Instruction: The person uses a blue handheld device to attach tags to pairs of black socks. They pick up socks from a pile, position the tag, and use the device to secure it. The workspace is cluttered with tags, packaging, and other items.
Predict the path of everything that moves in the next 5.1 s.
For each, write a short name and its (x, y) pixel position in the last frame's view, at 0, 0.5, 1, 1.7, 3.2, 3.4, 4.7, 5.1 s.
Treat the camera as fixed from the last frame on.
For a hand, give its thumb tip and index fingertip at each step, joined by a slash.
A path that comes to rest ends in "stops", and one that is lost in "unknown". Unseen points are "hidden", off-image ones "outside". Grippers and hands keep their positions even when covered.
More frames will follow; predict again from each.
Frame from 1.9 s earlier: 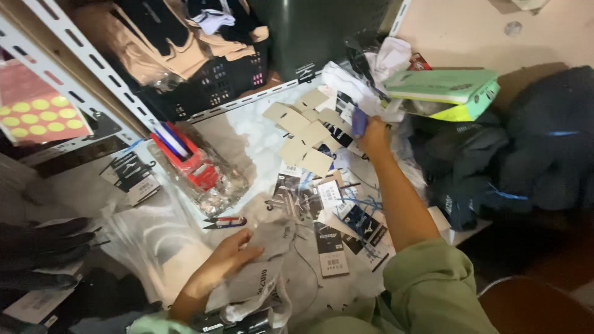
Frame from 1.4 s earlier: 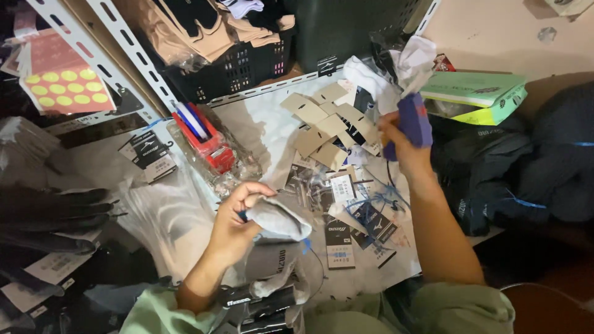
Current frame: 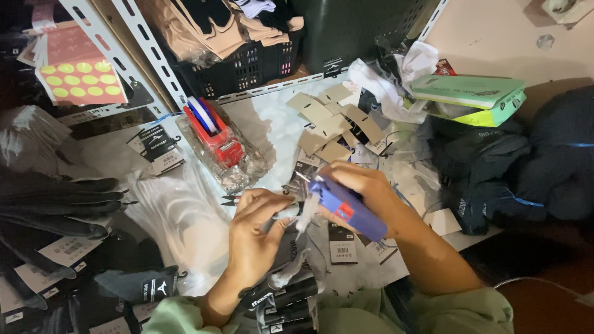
blue tagging gun: (347, 208) (365, 187) (329, 218) (325, 221) (347, 187) (354, 185) (364, 181) (364, 181)
bundle of grey socks: (288, 264) (289, 264) (289, 259) (295, 267) (301, 270) (235, 255) hidden hidden
bundle of black socks: (564, 150) (564, 150) (564, 150) (564, 150) (564, 150) (564, 150) (530, 120) (285, 211)
black Mizuno sock tag: (313, 199) (312, 214) (280, 186) (284, 195) (283, 275) (189, 242) hidden hidden
left hand: (295, 215)/(294, 200) (294, 219)/(292, 216) (273, 205)/(275, 202) (291, 220)/(296, 203) (280, 267)/(271, 232) (263, 246)/(271, 214) unknown
right hand: (313, 213)/(317, 185) (320, 194)/(325, 191) (307, 221)/(324, 222) (306, 225)/(320, 228) (357, 198)/(361, 179) (355, 199)/(360, 182) (503, 139)/(582, 116) (309, 245)/(313, 218)

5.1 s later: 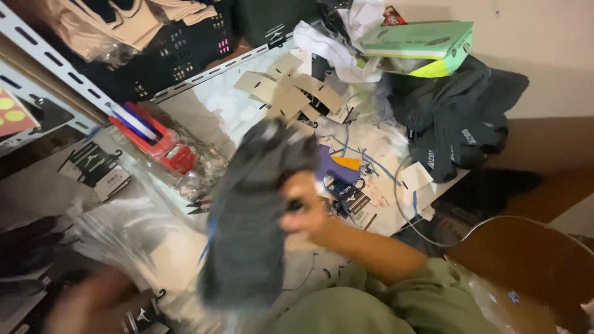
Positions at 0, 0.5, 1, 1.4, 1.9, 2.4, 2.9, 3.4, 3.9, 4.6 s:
blue tagging gun: (334, 167) (325, 166) (440, 136) (327, 155) (397, 149) (363, 168) (330, 180) (359, 204) (337, 204) (319, 219)
bundle of black socks: (252, 218) (241, 265) (232, 255) (233, 259) (242, 258) (275, 253) (276, 245) (291, 249) stops
black Mizuno sock tag: hidden (297, 170) (297, 170) (297, 169) (339, 153) (334, 182) (329, 192) (349, 224) (309, 225) (280, 198)
right hand: (287, 247)/(284, 220) (331, 180)/(328, 151) (415, 132)/(416, 123) (321, 163)/(328, 152) (372, 148)/(377, 142) (359, 174)/(363, 163) (336, 196)/(334, 171) (339, 203)/(329, 188) (312, 228)/(316, 197) (300, 223)/(314, 221)

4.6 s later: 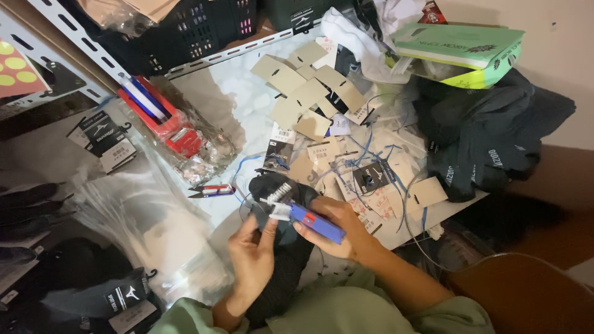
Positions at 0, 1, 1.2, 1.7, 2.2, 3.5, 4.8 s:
blue tagging gun: (316, 224) (317, 218) (373, 181) (327, 121) (395, 105) (343, 224) (307, 223)
bundle of black socks: (281, 250) (285, 245) (274, 246) (274, 245) (275, 241) (260, 263) (256, 259)
black Mizuno sock tag: (278, 198) (279, 207) (246, 209) (252, 316) stops
black Mizuno sock tag: hidden hidden hidden hidden hidden (295, 234) (269, 203)
left hand: (275, 220)/(276, 210) (275, 225)/(268, 203) (234, 229)/(229, 210) (258, 227)/(251, 224) (255, 227)/(244, 224) (294, 230)/(300, 215) (274, 228)/(258, 198)
right hand: (296, 226)/(311, 224) (307, 220)/(309, 235) (346, 189)/(344, 192) (333, 126)/(331, 118) (369, 118)/(369, 109) (310, 246)/(301, 212) (284, 227)/(298, 227)

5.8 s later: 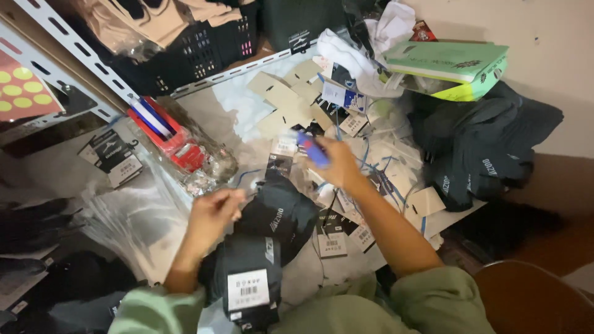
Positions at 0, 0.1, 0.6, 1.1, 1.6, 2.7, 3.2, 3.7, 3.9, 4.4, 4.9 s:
blue tagging gun: (313, 150) (295, 151) (345, 102) (305, 137) (368, 130) (374, 153) (356, 173) (391, 188) (323, 214) (316, 211) (324, 205)
bundle of black socks: (260, 250) (266, 244) (267, 255) (270, 256) (272, 252) (275, 256) (274, 260) (277, 255) (274, 260) stops
black Mizuno sock tag: hidden hidden hidden hidden (333, 119) (338, 169) (325, 192) (306, 180) (294, 216) (292, 225) (290, 215)
left hand: (242, 202)/(249, 210) (261, 211)/(247, 207) (248, 237)/(248, 235) (252, 240)/(252, 239) (259, 227)/(251, 214) (280, 221)/(281, 198) (287, 222)/(279, 177) (283, 210)/(269, 177) (284, 212)/(276, 190) (280, 214)/(232, 173) (282, 220)/(267, 192)
right hand: (308, 164)/(311, 153) (305, 164)/(303, 153) (342, 110)/(343, 101) (313, 141)/(310, 127) (348, 135)/(355, 129) (340, 168)/(340, 158) (326, 193)/(325, 181) (341, 192)/(348, 180) (299, 203)/(303, 193) (291, 212)/(294, 194) (295, 218)/(309, 199)

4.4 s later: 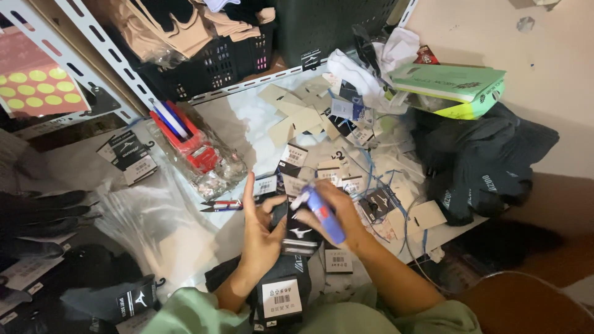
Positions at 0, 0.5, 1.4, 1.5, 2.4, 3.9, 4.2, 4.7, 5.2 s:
blue tagging gun: (323, 214) (331, 207) (312, 222) (313, 224) (332, 219) (415, 193) (369, 196) (393, 183) (411, 178)
bundle of black socks: (278, 264) (280, 263) (283, 262) (282, 261) (288, 263) (279, 250) (275, 254) (277, 257) (280, 259)
black Mizuno sock tag: (299, 227) (296, 216) (296, 196) (295, 195) (302, 200) hidden (261, 290) stops
left hand: (289, 215)/(246, 174) (291, 220)/(278, 193) (278, 220)/(275, 205) (282, 223)/(275, 198) (292, 221)/(276, 194) (219, 234)/(245, 262) (295, 245)/(278, 255) (267, 231)/(267, 222) (286, 237)/(285, 204)
right hand: (299, 214)/(303, 197) (304, 218)/(317, 201) (293, 225)/(311, 229) (294, 226)/(311, 230) (320, 229)/(337, 240) (380, 193)/(383, 185) (376, 208)/(378, 199) (381, 193)/(381, 183) (373, 184)/(373, 171)

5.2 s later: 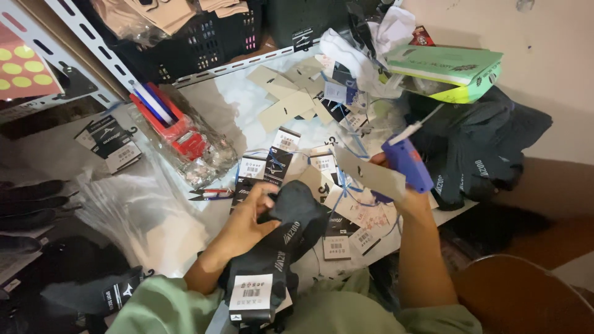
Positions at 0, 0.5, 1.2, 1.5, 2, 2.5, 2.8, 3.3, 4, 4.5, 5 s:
blue tagging gun: (407, 165) (338, 210) (340, 202) (359, 194) (331, 215) (311, 213) (306, 218) (308, 214) (313, 214) (399, 214) (340, 216)
bundle of black socks: (274, 249) (272, 257) (275, 257) (276, 257) (271, 254) (275, 257) (277, 258) (280, 256) (283, 254) (270, 236) (272, 268)
black Mizuno sock tag: (369, 174) (303, 210) (301, 211) (316, 225) (283, 195) (284, 195) (280, 195) (283, 193) (280, 192) (248, 206) hidden
left hand: (279, 227)/(278, 193) (298, 218)/(302, 191) (294, 211)/(290, 208) (305, 224)/(301, 222) (272, 197)/(265, 205) (272, 206)/(273, 200) (267, 207)/(270, 204) (270, 210)/(269, 200) (280, 214)/(285, 198) (236, 207)/(227, 182) (295, 269)/(271, 278)
right hand: (367, 171)/(367, 158) (307, 214)/(312, 194) (309, 205)/(317, 193) (330, 193)/(332, 190) (310, 222)/(312, 227) (292, 216)/(299, 233) (289, 220)/(300, 226) (288, 216)/(293, 226) (299, 215)/(301, 233) (366, 217)/(372, 226) (359, 221)/(351, 217)

